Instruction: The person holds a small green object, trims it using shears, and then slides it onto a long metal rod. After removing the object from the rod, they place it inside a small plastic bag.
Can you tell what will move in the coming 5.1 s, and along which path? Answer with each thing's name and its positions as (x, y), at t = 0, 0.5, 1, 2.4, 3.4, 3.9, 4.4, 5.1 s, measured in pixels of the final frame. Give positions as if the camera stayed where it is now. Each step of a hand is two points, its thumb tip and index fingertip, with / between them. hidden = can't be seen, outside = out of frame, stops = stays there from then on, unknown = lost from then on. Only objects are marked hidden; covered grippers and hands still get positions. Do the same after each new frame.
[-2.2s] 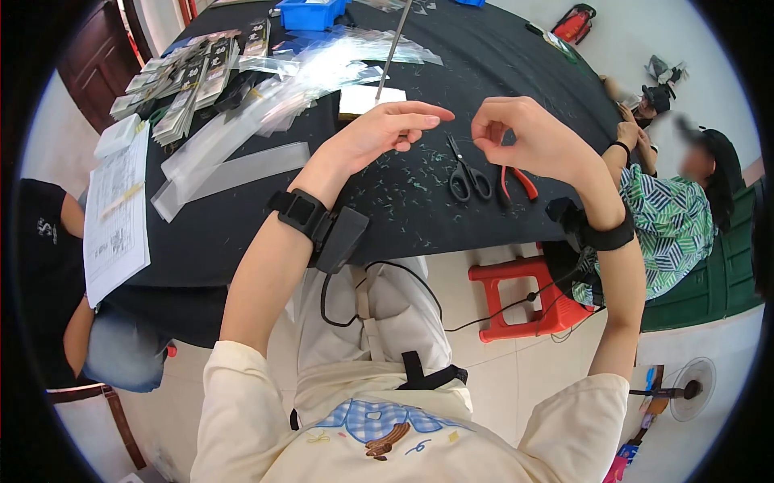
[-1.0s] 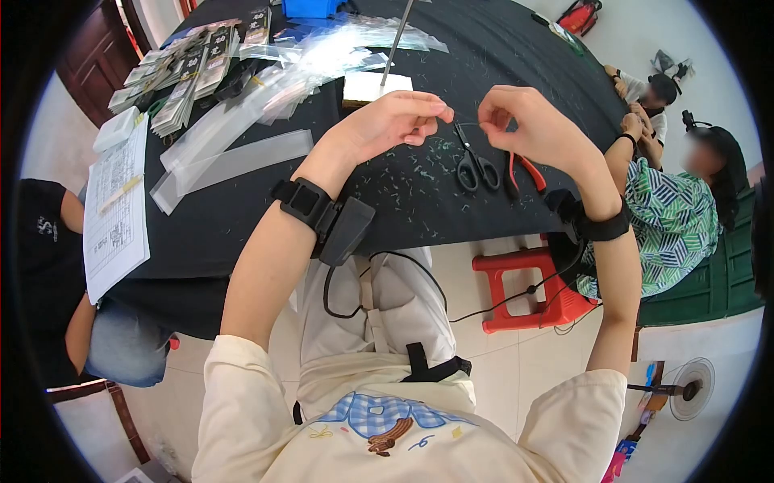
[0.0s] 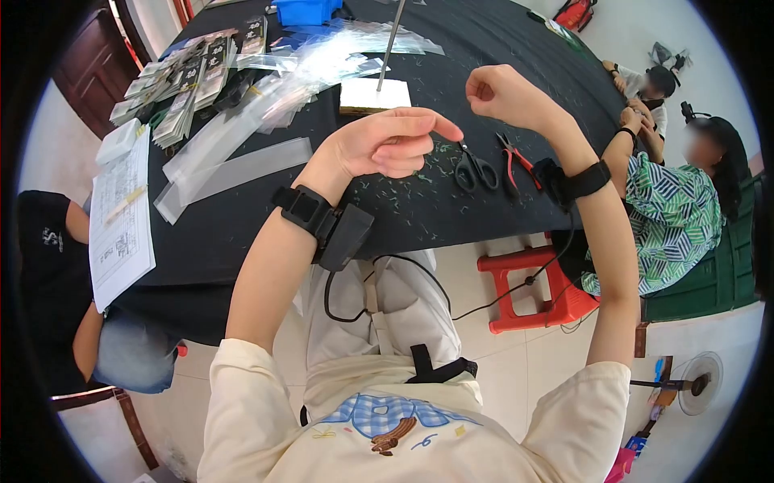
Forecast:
thin line with small green piece: (467, 118) (476, 111) (425, 147) (414, 164) (449, 168) (445, 165) (448, 163) (460, 160)
left hand: (429, 117)/(456, 143) (388, 59)/(411, 50) (381, 57)/(403, 47) (396, 65)/(434, 63) (447, 161)/(445, 162) (439, 166)/(438, 169) (441, 163)/(440, 165) (448, 158)/(447, 161)
right hand: (474, 103)/(476, 99) (483, 111)/(486, 110) (442, 162)/(442, 156) (432, 195)/(431, 188) (457, 170)/(458, 168) (454, 171)/(456, 166) (456, 170)/(461, 164) (472, 172)/(474, 162)

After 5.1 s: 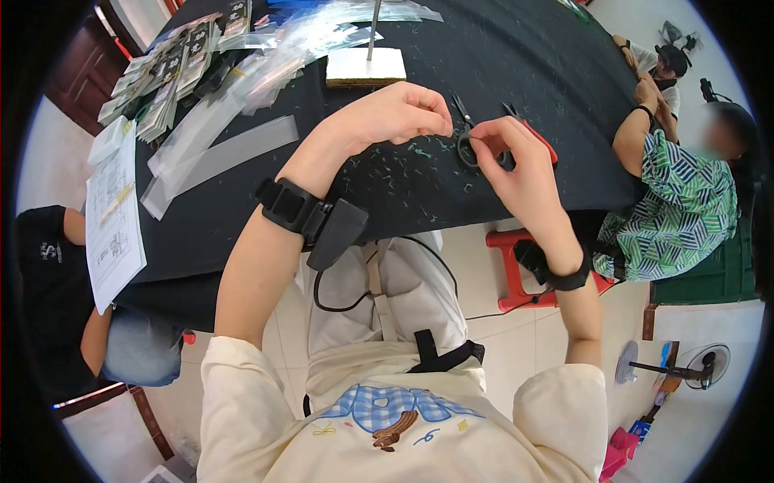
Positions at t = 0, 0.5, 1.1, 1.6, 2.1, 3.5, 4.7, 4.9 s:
thin line with small green piece: (462, 132) (465, 137) (459, 143) stops
left hand: (447, 129)/(446, 134) (456, 134)/(452, 136) (456, 136)/(449, 139) (457, 140)/(449, 142) stops
right hand: (476, 145)/(477, 134) (468, 148)/(475, 140) (461, 155)/(471, 143) (463, 157)/(469, 146) (466, 158)/(473, 151) (458, 158)/(464, 154) stops

